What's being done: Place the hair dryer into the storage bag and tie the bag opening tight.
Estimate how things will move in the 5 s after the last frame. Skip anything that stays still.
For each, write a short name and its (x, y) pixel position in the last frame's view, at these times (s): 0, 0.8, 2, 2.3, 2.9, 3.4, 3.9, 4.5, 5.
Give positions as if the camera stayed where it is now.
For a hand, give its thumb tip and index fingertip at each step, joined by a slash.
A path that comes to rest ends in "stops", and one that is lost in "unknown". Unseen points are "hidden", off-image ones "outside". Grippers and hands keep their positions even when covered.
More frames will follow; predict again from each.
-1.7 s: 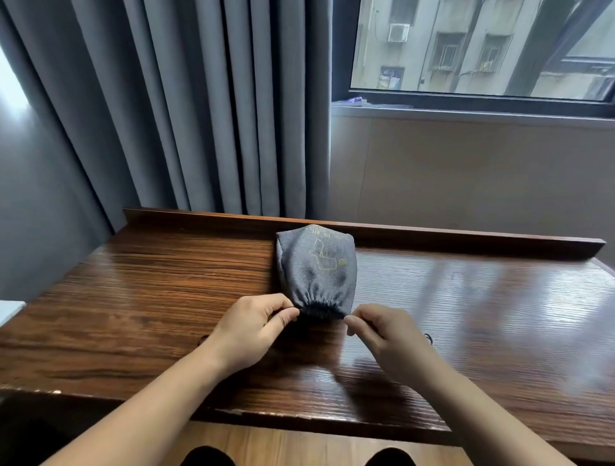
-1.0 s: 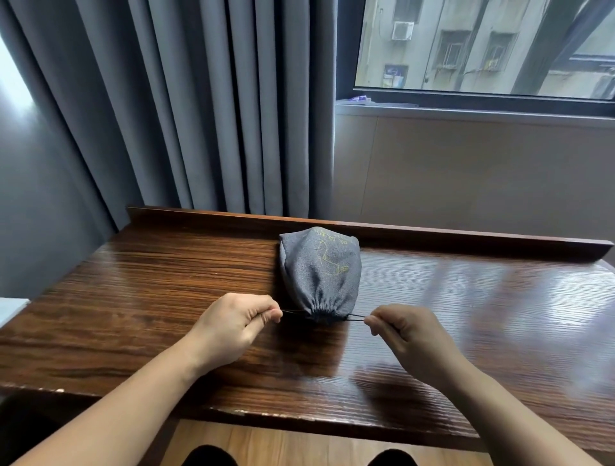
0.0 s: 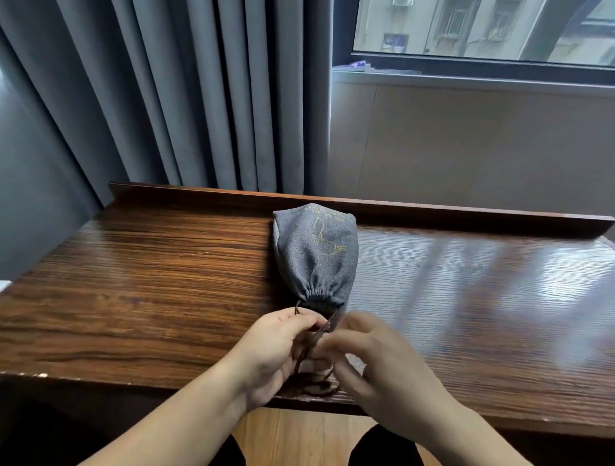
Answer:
left hand: (317, 318)/(328, 325) (317, 325)/(321, 345) (323, 322)/(330, 340) (304, 313)/(303, 324) (318, 312)/(312, 329) (317, 304)/(318, 322) (307, 303)/(308, 314) (317, 326)/(314, 332) (323, 318)/(329, 324)
right hand: (326, 353)/(317, 355) (340, 312)/(322, 290) (342, 332)/(343, 288) (355, 326)/(367, 329) (324, 336)/(337, 339) (333, 309)/(328, 321) (356, 309)/(369, 326) (347, 321)/(348, 347) (342, 349)/(349, 334)

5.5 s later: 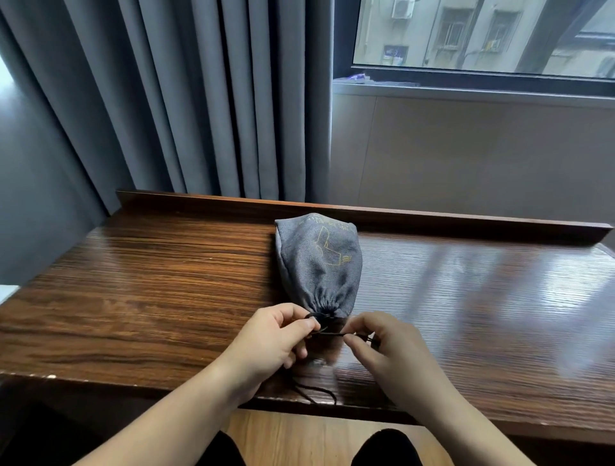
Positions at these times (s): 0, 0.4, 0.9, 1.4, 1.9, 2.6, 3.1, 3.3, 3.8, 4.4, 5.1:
left hand: (314, 320)/(319, 330) (313, 326)/(324, 330) (324, 336)/(327, 332) (319, 328)/(320, 324) (278, 304)/(272, 306) (315, 266)/(317, 264) (337, 300)/(347, 307) (337, 312)/(350, 320) (328, 301)/(329, 305) (330, 302)/(331, 301) (323, 307)/(330, 297)
right hand: (343, 338)/(342, 337) (331, 327)/(331, 327) (329, 330)/(322, 326) (318, 356)/(333, 321) (366, 319)/(372, 339) (374, 314)/(370, 323) (363, 289)/(366, 320) (360, 263)/(337, 265) (329, 318)/(327, 313) (329, 314)/(327, 319) (330, 311)/(334, 321)

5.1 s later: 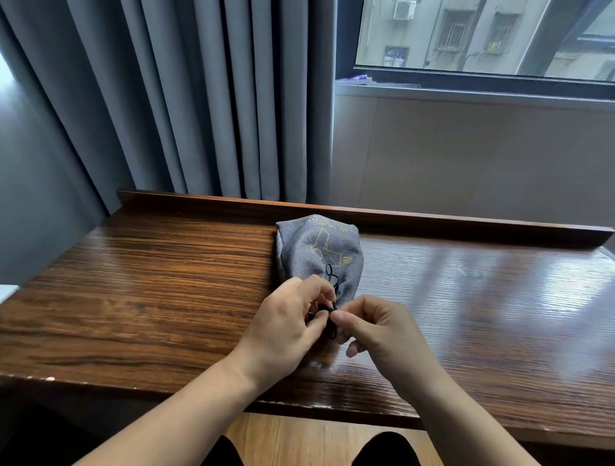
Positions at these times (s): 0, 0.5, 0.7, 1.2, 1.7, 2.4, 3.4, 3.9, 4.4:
gray drawstring hair dryer bag: (320, 260) (320, 261) (320, 261) (319, 262) (321, 264) (323, 266) (318, 259) (320, 242) (317, 232)
left hand: (325, 310)/(333, 300) (329, 317)/(333, 314) (336, 333)/(326, 322) (318, 314)/(317, 307) (300, 313)/(289, 323) (295, 288)/(290, 287) (309, 269)/(317, 238) (307, 256)/(315, 231) (303, 245)/(303, 232)
right hand: (333, 314)/(336, 324) (331, 320)/(338, 319) (329, 316)/(335, 320) (335, 317)/(338, 323) (353, 317)/(361, 327) (376, 278)/(375, 298) (321, 281)/(336, 233) (318, 271)/(331, 221) (316, 263)/(324, 217)

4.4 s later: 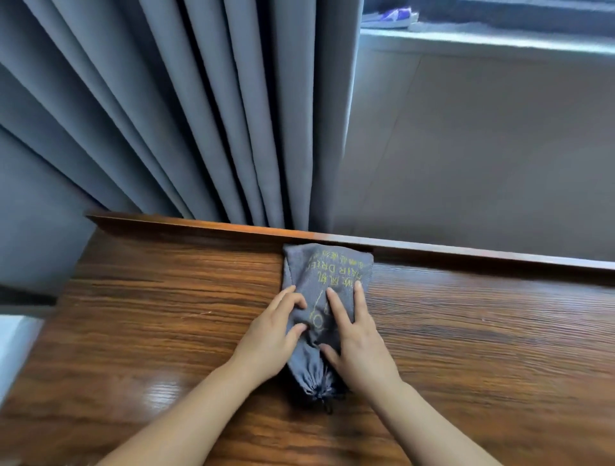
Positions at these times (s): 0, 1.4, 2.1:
gray drawstring hair dryer bag: (322, 310) (85, 278) (81, 283)
left hand: (305, 325)/(305, 307) (64, 288)/(81, 261) (54, 294)/(71, 267)
right hand: (319, 345)/(330, 287) (89, 319)/(90, 258) (113, 300)/(99, 267)

